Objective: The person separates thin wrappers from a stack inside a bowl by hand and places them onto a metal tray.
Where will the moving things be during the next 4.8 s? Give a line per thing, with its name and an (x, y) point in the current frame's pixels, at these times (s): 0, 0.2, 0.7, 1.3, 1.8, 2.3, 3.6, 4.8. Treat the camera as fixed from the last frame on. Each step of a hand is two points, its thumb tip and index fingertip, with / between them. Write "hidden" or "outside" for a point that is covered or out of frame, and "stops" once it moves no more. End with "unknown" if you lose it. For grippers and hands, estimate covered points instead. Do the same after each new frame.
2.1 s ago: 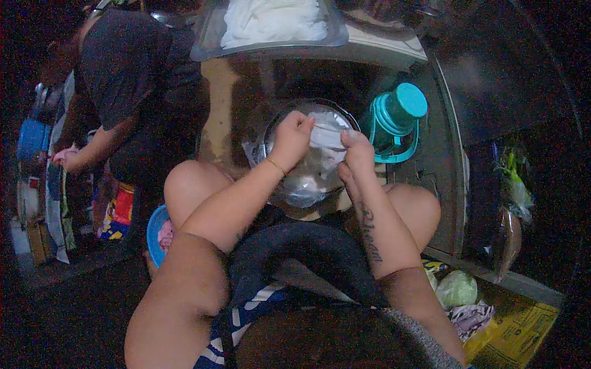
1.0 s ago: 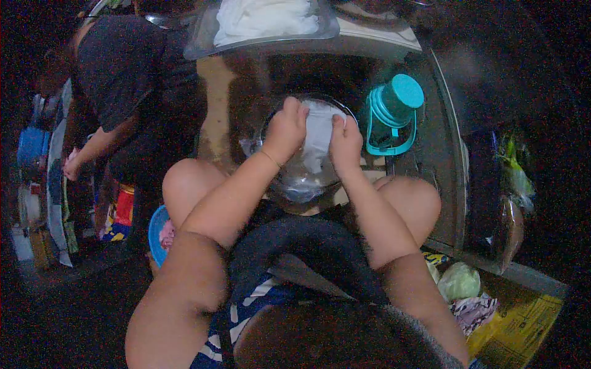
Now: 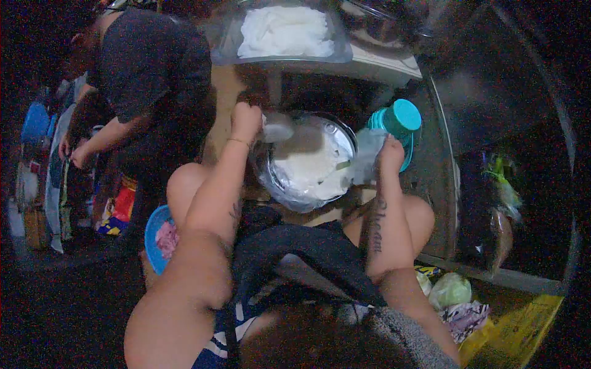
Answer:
thin white wrapper: (276, 128) (291, 143) (307, 153) (226, 43) hidden hidden hidden hidden
thin translucent wrapper: (368, 154) (351, 149) (345, 147) hidden hidden hidden hidden hidden
round white layered wrappers: (312, 161) (312, 161) (312, 161) (312, 161) (322, 164) (329, 158) (355, 161) (340, 163)
left hand: (257, 110)/(254, 113) (287, 117)/(284, 119) (317, 151)/(314, 136) (217, 15)/(204, 4) (314, 180)/(317, 171) (322, 138)/(317, 138) (300, 109)/(301, 105) (334, 149)/(335, 148)
right hand: (384, 136)/(383, 140) (352, 138)/(353, 141) (362, 136)/(359, 132) (382, 130)/(379, 128) (383, 131)/(380, 130) (366, 136)/(360, 146) (374, 146)/(370, 143) (341, 159)/(345, 156)

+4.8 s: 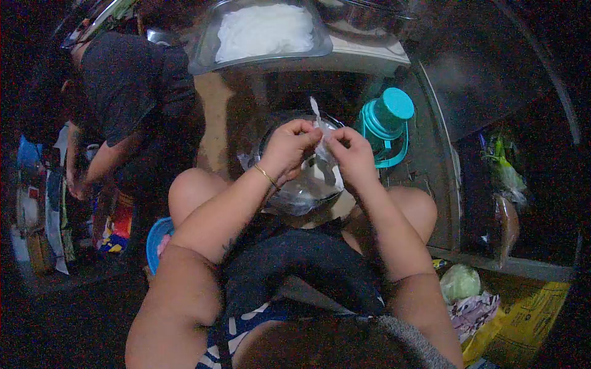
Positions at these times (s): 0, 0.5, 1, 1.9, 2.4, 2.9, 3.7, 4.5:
left hand: (317, 131)/(319, 131) (325, 144)/(321, 142) (324, 135)/(320, 136) (321, 141)/(315, 142) (320, 139)/(316, 138) (320, 137)/(315, 137) (322, 137)/(316, 137) (320, 132)/(318, 136)
right hand: (325, 142)/(330, 139) (336, 136)/(334, 140) (334, 138)/(335, 141) (337, 133)/(336, 142) (327, 137)/(332, 142) (328, 139)/(330, 142) (329, 139)/(332, 140) (336, 140)/(338, 138)

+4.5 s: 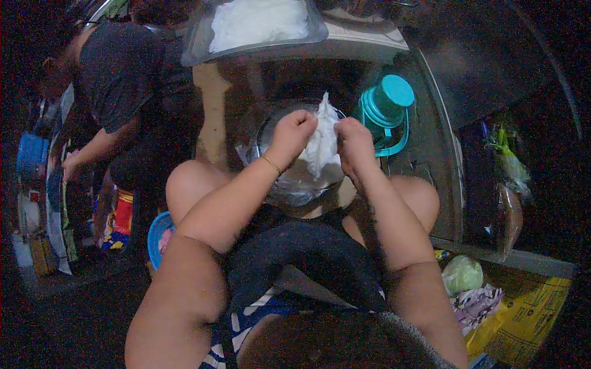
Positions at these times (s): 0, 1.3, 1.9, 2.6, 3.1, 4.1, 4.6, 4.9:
round white layered wrappers: (322, 138) (321, 132) (326, 125) (323, 123) (322, 136) (329, 147) (324, 143) (324, 142)
left hand: (316, 123)/(314, 127) (315, 133)/(306, 128) (314, 128)/(305, 128) (306, 119)/(296, 120) (317, 131)/(309, 126) (326, 141)/(322, 137) (315, 120)/(309, 127) (314, 118)/(314, 128)
right hand: (333, 130)/(335, 128) (323, 141)/(323, 132) (325, 138)/(327, 132) (334, 134)/(336, 128) (332, 131)/(342, 118) (340, 123)/(336, 130) (337, 127)/(337, 130) (340, 119)/(336, 123)

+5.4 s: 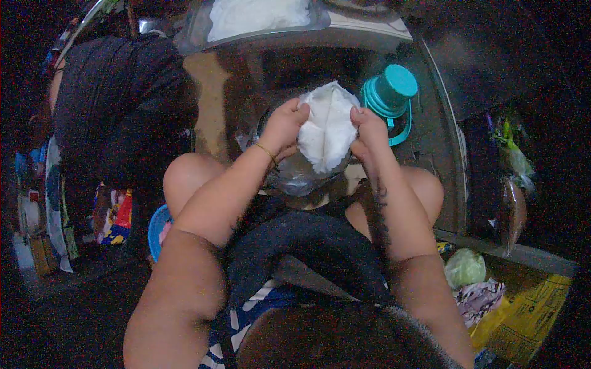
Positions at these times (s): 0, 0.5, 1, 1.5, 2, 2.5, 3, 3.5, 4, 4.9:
round white layered wrappers: (328, 127) (323, 128) (323, 134) (325, 113) (344, 108) (350, 110) (349, 109) (350, 107) (348, 106) (321, 139)
torn white wrapper: hidden hidden hidden (302, 109) (294, 94) (295, 93) (295, 92) (294, 90) (297, 82) (314, 125)
left hand: (311, 105)/(316, 110) (308, 101)/(311, 108) (314, 116)/(309, 116) (289, 96)/(290, 103) (263, 92)/(260, 94) (267, 88)/(268, 84) (267, 85)/(265, 78) (264, 84)/(264, 75) (276, 71)/(274, 72) (312, 125)/(318, 117)
right hand: (349, 108)/(345, 112) (344, 111)/(343, 115) (339, 112)/(343, 114) (365, 105)/(367, 110) (395, 103)/(394, 110) (390, 98)/(392, 98) (390, 93)/(391, 94) (389, 91)/(389, 93) (396, 90)/(375, 91) (329, 115)/(329, 110)

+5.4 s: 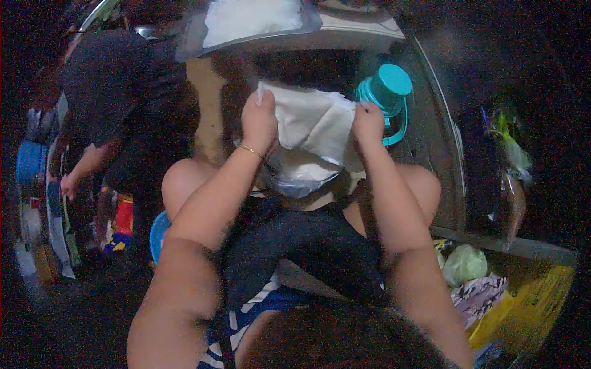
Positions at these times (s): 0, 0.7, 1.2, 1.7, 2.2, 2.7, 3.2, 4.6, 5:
round white layered wrappers: (321, 125) (359, 118) (333, 114) (319, 126) (305, 124) (320, 133) (310, 141) stops
torn white wrapper: (291, 115) (260, 103) (295, 145) hidden hidden hidden hidden hidden hidden
left hand: (269, 91)/(270, 97) (221, 86)/(231, 86) (305, 97)/(294, 81) (309, 105)/(308, 98) (291, 92)/(285, 82) (320, 127)/(313, 124) (308, 118)/(309, 119) (311, 122)/(308, 125) (310, 123)/(308, 127)
right hand: (356, 105)/(359, 106) (394, 100)/(394, 104) (367, 91)/(361, 85) (341, 114)/(335, 106) (326, 120)/(330, 123) (329, 110)/(328, 114) (308, 127)/(322, 132) (316, 121)/(315, 129) (327, 122)/(322, 127)

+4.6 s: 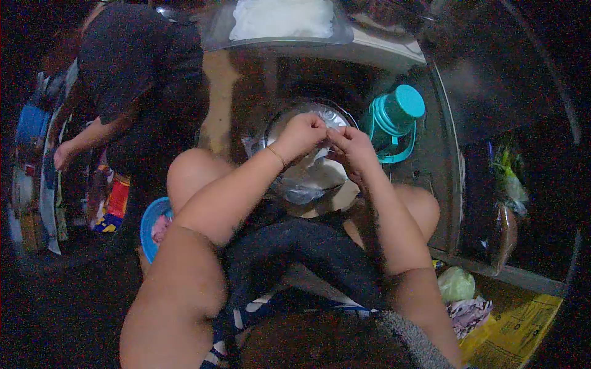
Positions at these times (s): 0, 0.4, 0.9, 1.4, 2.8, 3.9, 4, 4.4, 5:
round white layered wrappers: (321, 149) (324, 150) (325, 151) (325, 154) (325, 157) (326, 144) (328, 137) (333, 132) (327, 146)
left hand: (326, 132)/(322, 135) (325, 133)/(322, 137) (327, 134)/(319, 138) (327, 138)/(320, 137) (326, 136)/(325, 132) (330, 131)/(318, 132) (333, 138)/(320, 141) (330, 144)/(324, 142) (329, 143)/(326, 138)
right hand: (331, 132)/(328, 139) (340, 134)/(334, 138) (340, 136)/(338, 142) (331, 136)/(335, 141) (331, 143)/(338, 139) (336, 136)/(333, 143) (340, 132)/(340, 139) (344, 127)/(348, 129) (331, 142)/(333, 142)

